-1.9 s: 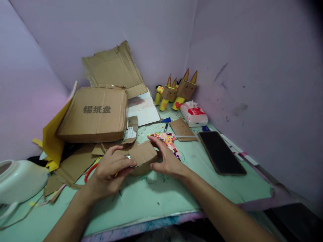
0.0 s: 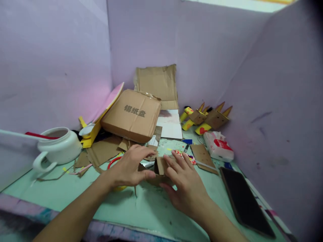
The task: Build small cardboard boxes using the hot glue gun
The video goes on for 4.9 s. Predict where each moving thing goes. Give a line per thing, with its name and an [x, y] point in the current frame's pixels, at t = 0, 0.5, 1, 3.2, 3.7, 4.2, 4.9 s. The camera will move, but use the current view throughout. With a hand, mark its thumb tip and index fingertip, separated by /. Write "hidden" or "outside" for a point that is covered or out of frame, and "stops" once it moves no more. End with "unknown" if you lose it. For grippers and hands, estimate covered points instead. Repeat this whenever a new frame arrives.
small brown cardboard box: [159, 171] [155, 173] [180, 159] [165, 176] [180, 175] [164, 173] [171, 173]
left hand: [154, 174]/[157, 157] [141, 182]/[152, 160] [156, 181]/[153, 141] [154, 168]/[155, 168] unknown
right hand: [166, 182]/[164, 177] [169, 180]/[163, 178] [182, 171]/[195, 171] [182, 179]/[176, 170] [197, 176]/[175, 172] [186, 170]/[179, 160] [184, 197]/[181, 183]

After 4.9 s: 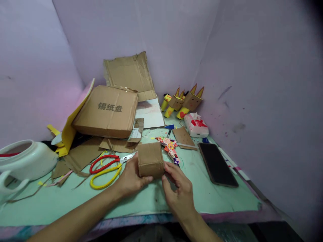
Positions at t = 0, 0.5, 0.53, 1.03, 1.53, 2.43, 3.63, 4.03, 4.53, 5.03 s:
left hand: [155, 178]/[152, 157] [153, 179]/[151, 156] [154, 179]/[151, 156] [153, 178]/[153, 157] [149, 179]/[144, 146] [146, 159]/[146, 157] [150, 151]/[149, 145] [148, 152]/[154, 146] [152, 155]/[157, 146] [150, 157]/[141, 135]
right hand: [164, 177]/[160, 166] [165, 178]/[163, 163] [165, 177]/[163, 162] [164, 173]/[160, 162] [161, 165]/[163, 170] [162, 164]/[163, 170] [164, 164]/[161, 159] [164, 171]/[158, 160] [165, 172]/[159, 160] [167, 172]/[161, 162]

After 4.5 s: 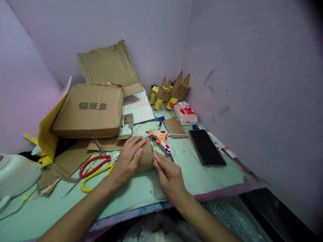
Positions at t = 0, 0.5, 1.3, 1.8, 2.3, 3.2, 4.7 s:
small brown cardboard box: [143, 155] [140, 154] [141, 154] [141, 152] [141, 151] [141, 151] [137, 152]
left hand: [141, 149]/[146, 140] [139, 152]/[128, 131] [147, 165]/[152, 157] [149, 163]/[152, 157] [148, 162]/[151, 158] [147, 164]/[152, 164] [139, 153]/[139, 146]
right hand: [157, 164]/[150, 153] [158, 164]/[151, 155] [159, 159]/[150, 161] [158, 160]/[150, 158] [156, 163]/[152, 161] [156, 164]/[154, 161] [154, 176]/[151, 155]

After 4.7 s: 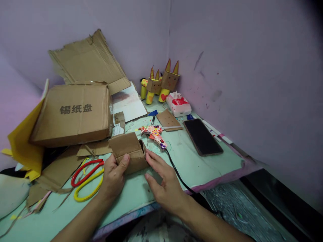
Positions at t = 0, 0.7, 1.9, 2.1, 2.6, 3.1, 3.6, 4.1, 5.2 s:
small brown cardboard box: [128, 153] [124, 148] [127, 164] [125, 161] [123, 157] [133, 157] [139, 156] [134, 158] [125, 178]
left hand: [130, 154]/[131, 146] [110, 158]/[120, 138] [125, 195]/[124, 137] [123, 186]/[121, 139] [119, 153]/[118, 138] [139, 173]/[122, 140] [141, 180]/[125, 145] [134, 178]/[122, 139] [124, 167]/[126, 155]
right hand: [149, 175]/[143, 154] [120, 179]/[144, 140] [131, 188]/[133, 143] [136, 182]/[136, 141] [146, 159]/[139, 140] [144, 165]/[143, 139] [148, 162]/[140, 145] [134, 173]/[145, 143] [141, 185]/[122, 168]

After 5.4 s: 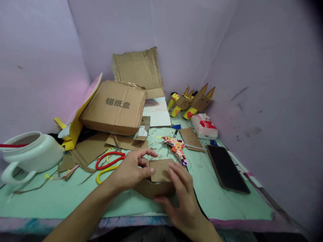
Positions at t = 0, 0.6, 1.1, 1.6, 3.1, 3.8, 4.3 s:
small brown cardboard box: [157, 178] [161, 175] [161, 175] [160, 172] [157, 170] [161, 174] [160, 173]
left hand: [157, 171]/[157, 159] [158, 169]/[158, 166] [155, 170]/[158, 170] [145, 182]/[150, 179] [143, 177]/[149, 175] [146, 179]/[148, 182] [145, 179]/[147, 182]
right hand: [161, 194]/[169, 168] [164, 184]/[164, 168] [160, 181]/[163, 169] [161, 180]/[159, 172] [156, 176]/[151, 170] [185, 170]/[181, 161] [175, 154]/[180, 156]

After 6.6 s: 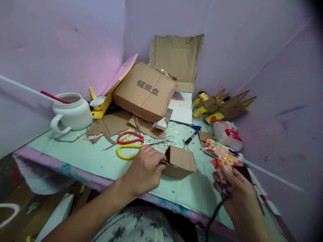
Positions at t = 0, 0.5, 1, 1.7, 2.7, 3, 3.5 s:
colorful patterned hot glue gun: [223, 155] [197, 143] stops
right hand: [220, 166]/[218, 168] [204, 145]/[205, 145] [181, 173]/[178, 165] [180, 169]/[177, 167] [183, 168]/[178, 166] [181, 169]/[177, 166] [180, 169]/[176, 166]

